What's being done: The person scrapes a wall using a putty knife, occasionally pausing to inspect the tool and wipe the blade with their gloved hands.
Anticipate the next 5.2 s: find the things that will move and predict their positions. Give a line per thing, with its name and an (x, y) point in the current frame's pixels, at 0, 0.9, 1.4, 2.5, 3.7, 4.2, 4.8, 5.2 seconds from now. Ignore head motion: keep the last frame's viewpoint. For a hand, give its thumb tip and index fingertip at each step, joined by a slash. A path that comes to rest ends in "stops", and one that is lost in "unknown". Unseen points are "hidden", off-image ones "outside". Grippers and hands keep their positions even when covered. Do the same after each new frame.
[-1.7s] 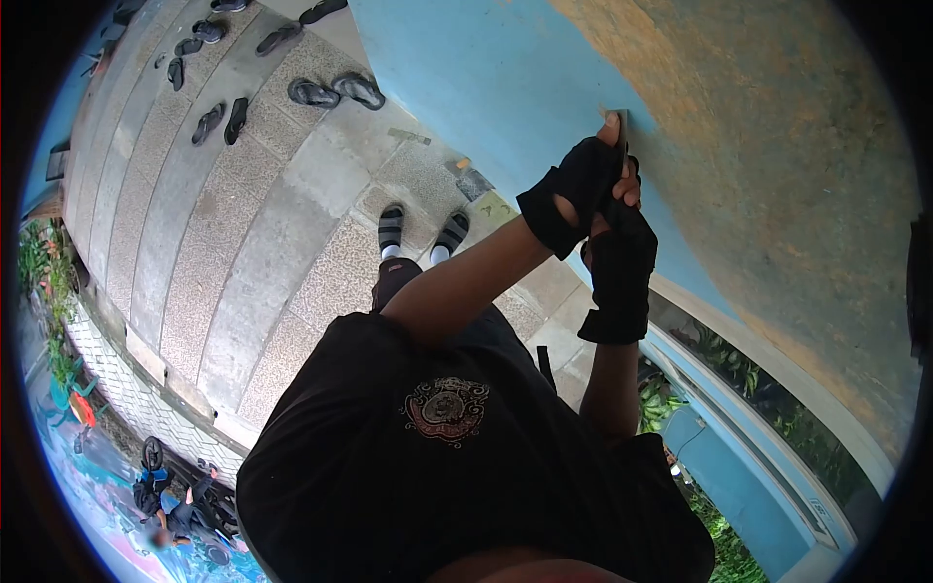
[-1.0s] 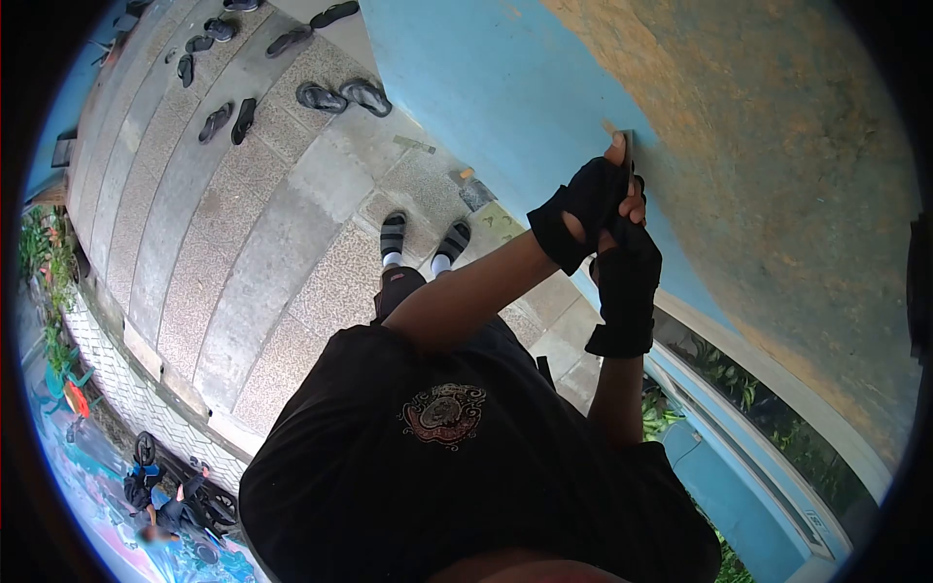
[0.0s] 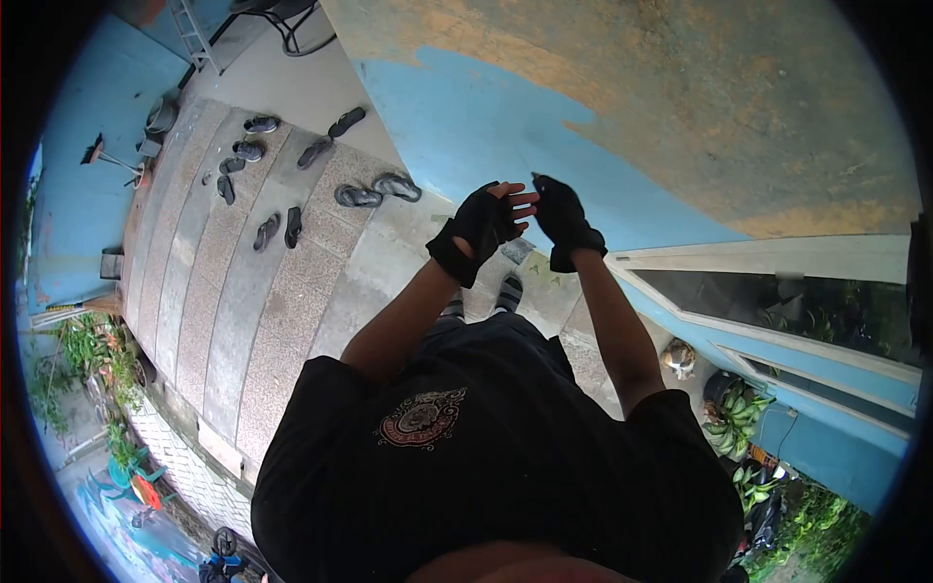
narrow putty knife with black handle: (536, 181) (513, 278) (528, 391) (300, 348) (517, 358) (489, 287) (475, 232) (477, 229)
left hand: (502, 184)/(522, 187) (477, 267)/(481, 272) (503, 397)/(510, 390) (295, 349)/(315, 348) (430, 358)/(440, 342) (435, 296)/(437, 281) (446, 294)/(429, 284) (440, 296)/(423, 285)
right hand: (537, 194)/(533, 181) (514, 310)/(514, 290) (514, 426)/(524, 400) (324, 399)/(328, 388) (531, 369)/(533, 359) (495, 299)/(499, 290) (476, 228)/(480, 228) (481, 224)/(484, 224)

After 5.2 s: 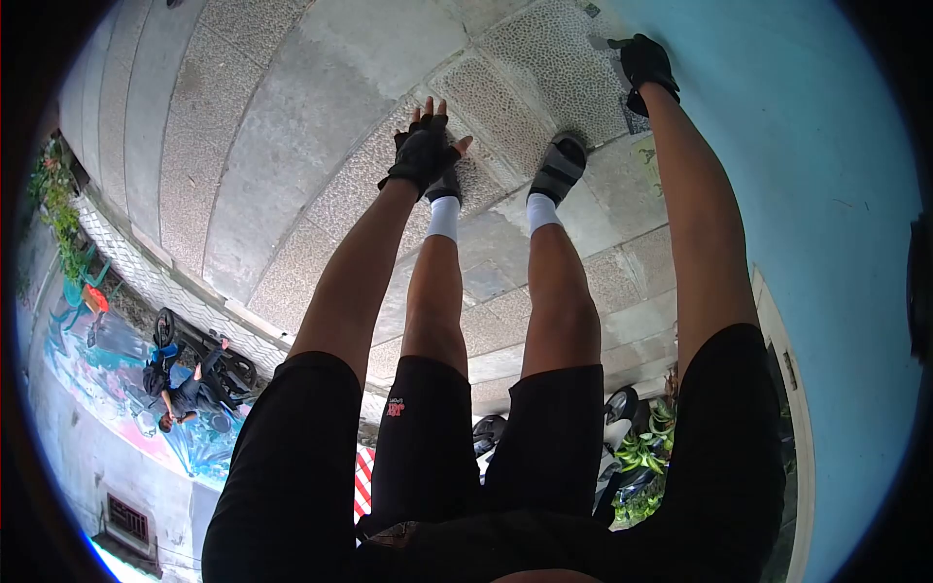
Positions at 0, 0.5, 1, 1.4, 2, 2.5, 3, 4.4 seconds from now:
wide putty knife with wooden handle: (645, 79) (645, 79) (645, 79) (630, 74) (618, 127) (589, 240) outside outside
left hand: (471, 144)/(443, 102) (528, 117)/(494, 56) (518, 132)/(502, 71) (460, 151)/(441, 100) (509, 154)/(475, 88) (552, 266)/(545, 240) outside outside
right hand: (628, 44)/(629, 44) (617, 63)/(651, 54) (615, 82)/(642, 52) (637, 84)/(640, 70) (644, 110)/(648, 110) (657, 214)/(640, 177) outside/(569, 566) outside

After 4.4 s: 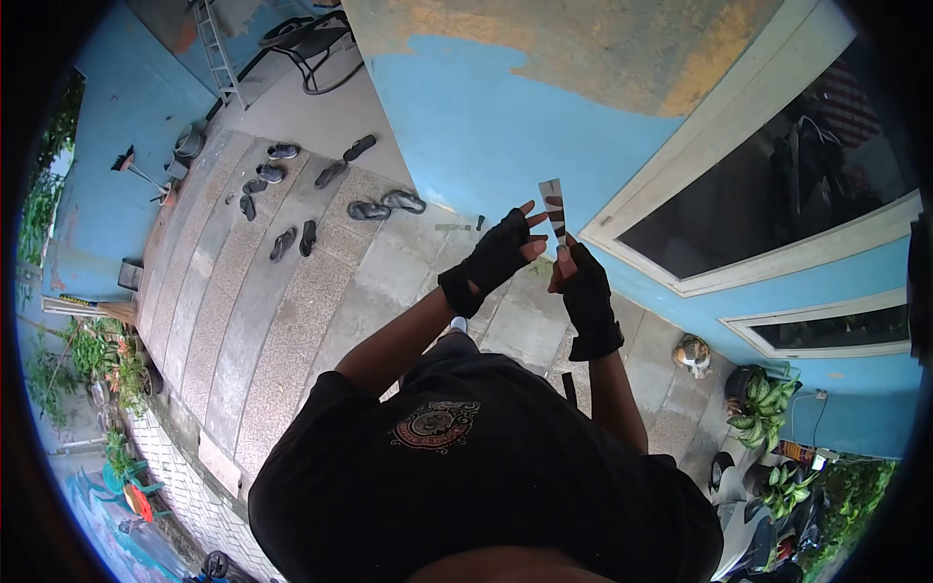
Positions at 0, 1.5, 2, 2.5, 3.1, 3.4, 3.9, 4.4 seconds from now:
wide putty knife with wooden handle: (557, 222) outside outside outside outside stops
left hand: (541, 243)/(537, 203) (526, 67)/(550, 84) (522, 67)/(542, 83) (525, 66)/(544, 88) (529, 67)/(548, 85) (524, 61)/(544, 80) (520, 61)/(542, 80) (527, 64)/(545, 80)
right hand: (557, 255)/(558, 236) (548, 112)/(549, 113) (538, 120)/(539, 119) (536, 114)/(534, 112) (545, 109)/(544, 112) (544, 107)/(542, 110) (540, 101)/(540, 104) (547, 109)/(545, 113)

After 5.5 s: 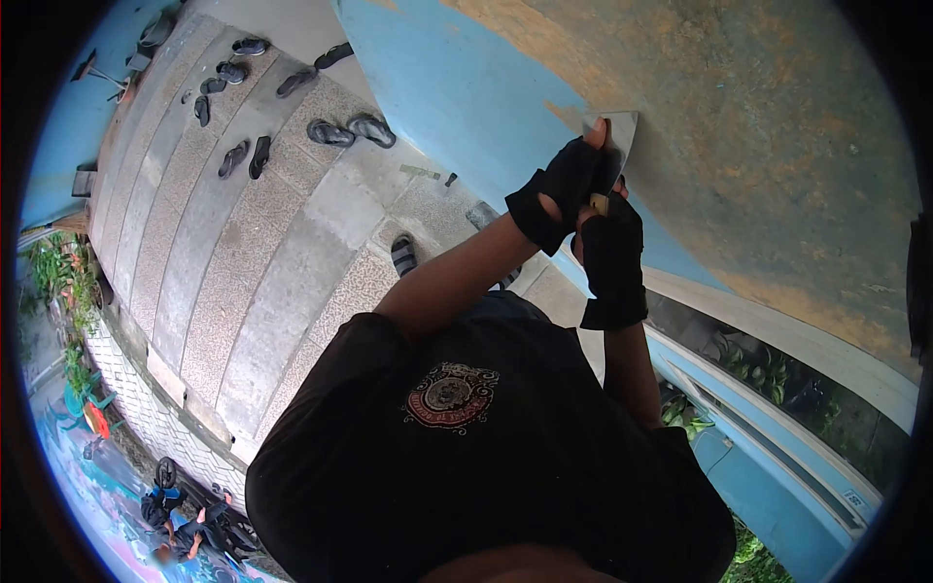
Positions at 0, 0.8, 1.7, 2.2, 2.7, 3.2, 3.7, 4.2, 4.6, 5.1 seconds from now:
left hand: (595, 121)/(611, 173) (598, 121)/(614, 174) (583, 105)/(600, 152) (590, 108)/(603, 158) (595, 111)/(612, 168) (599, 109)/(615, 164) (592, 115)/(611, 156) (586, 108)/(607, 143) (594, 104)/(613, 152) (597, 108)/(618, 153)
right hand: (585, 208)/(581, 211) (590, 206)/(586, 212) (583, 195)/(578, 194) (582, 197)/(579, 189) (593, 205)/(591, 202) (594, 198)/(591, 200) (583, 200)/(579, 202) (584, 198)/(582, 201) stops

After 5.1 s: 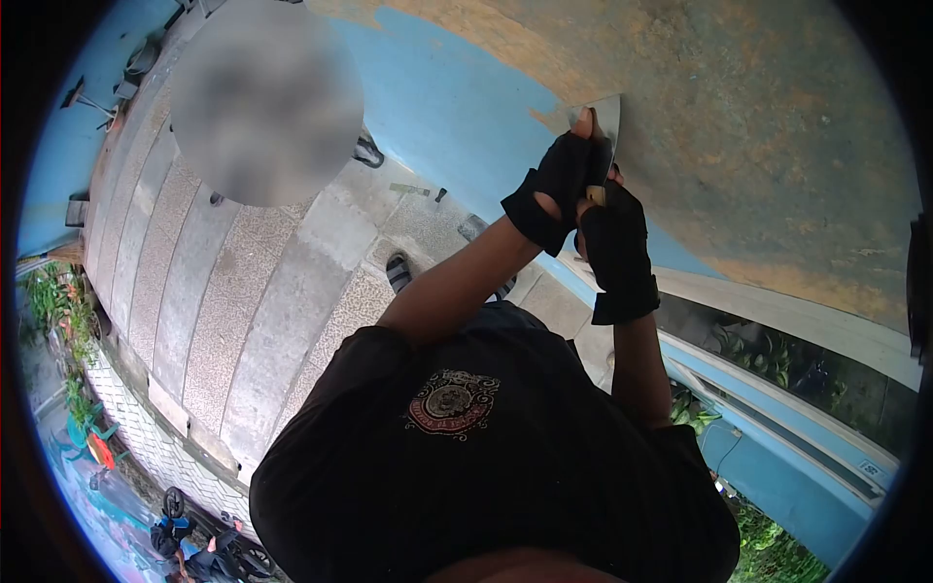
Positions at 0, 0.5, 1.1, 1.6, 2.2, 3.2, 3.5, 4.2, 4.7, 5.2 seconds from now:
wide putty knife with wooden handle: (602, 140) (592, 143) (600, 151) (591, 146) (502, 183) (482, 380) (413, 325) (442, 268) (582, 208) (608, 176)
left hand: (578, 111)/(602, 153) (566, 115)/(587, 165) (578, 123)/(596, 162) (529, 188)/(545, 202) (449, 237)/(441, 246) (413, 350)/(393, 350) (350, 318)/(333, 310) (378, 273)/(368, 266) (531, 215)/(521, 214) (574, 171)/(592, 176)
right hand: (580, 194)/(577, 201) (576, 202)/(574, 206) (584, 191)/(583, 192) (576, 196)/(573, 194) (502, 220)/(511, 222) (460, 405)/(467, 399) (391, 360)/(402, 348) (415, 304)/(423, 300) (560, 248)/(567, 250) (602, 219)/(599, 218)

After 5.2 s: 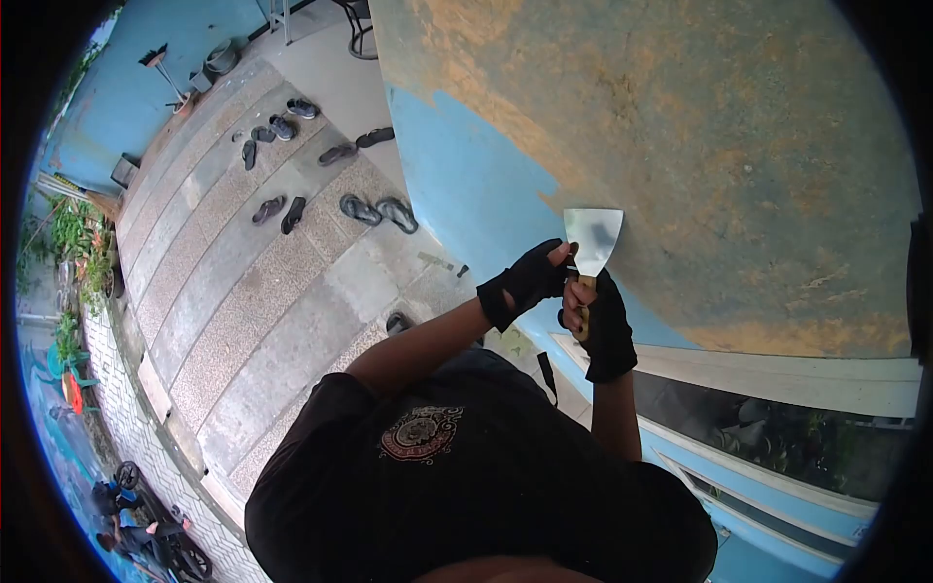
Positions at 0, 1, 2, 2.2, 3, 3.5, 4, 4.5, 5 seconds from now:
wide putty knife with wooden handle: (590, 249) (570, 225) (579, 234) (574, 229) (571, 228) (574, 230) (571, 234) (570, 233) (564, 225)
left hand: (564, 244)/(582, 252) (559, 201)/(575, 231) (569, 205)/(585, 240) (564, 203)/(576, 230) (561, 198)/(567, 226) (562, 198)/(571, 229) (563, 206)/(571, 235) (559, 203)/(566, 232) (552, 203)/(563, 232)
right hand: (579, 281)/(578, 282) (550, 263)/(548, 259) (559, 277)/(564, 270) (551, 274)/(556, 268) (547, 272)/(549, 270) (549, 273)/(552, 266) (547, 276)/(547, 271) (544, 278)/(545, 272) (547, 274)/(550, 261)

